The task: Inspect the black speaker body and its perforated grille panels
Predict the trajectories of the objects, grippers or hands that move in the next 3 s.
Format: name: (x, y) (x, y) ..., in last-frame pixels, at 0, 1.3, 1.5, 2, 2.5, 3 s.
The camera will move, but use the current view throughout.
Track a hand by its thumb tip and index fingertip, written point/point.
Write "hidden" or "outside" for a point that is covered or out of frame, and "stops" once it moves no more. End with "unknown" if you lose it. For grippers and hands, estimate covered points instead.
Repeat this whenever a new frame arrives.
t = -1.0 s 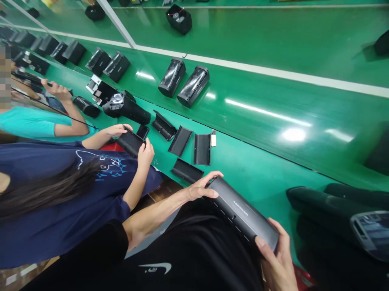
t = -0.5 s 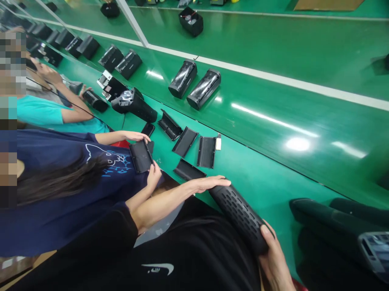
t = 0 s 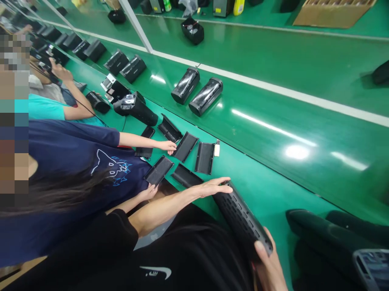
black speaker body with perforated grille: (242, 221) (318, 141) stops
curved black grille panel: (205, 158) (209, 163) (221, 171) (241, 215) (243, 219) (245, 217)
left hand: (232, 193)/(233, 181) (201, 163)/(202, 166) (213, 173)/(210, 177) (225, 188)/(226, 190) (223, 192)/(226, 194) (227, 195)/(228, 195)
right hand: (257, 238)/(261, 229) (214, 173)/(217, 171) (236, 186)/(237, 182) (269, 233)/(264, 222) (267, 232)/(263, 226) (265, 223)/(264, 219)

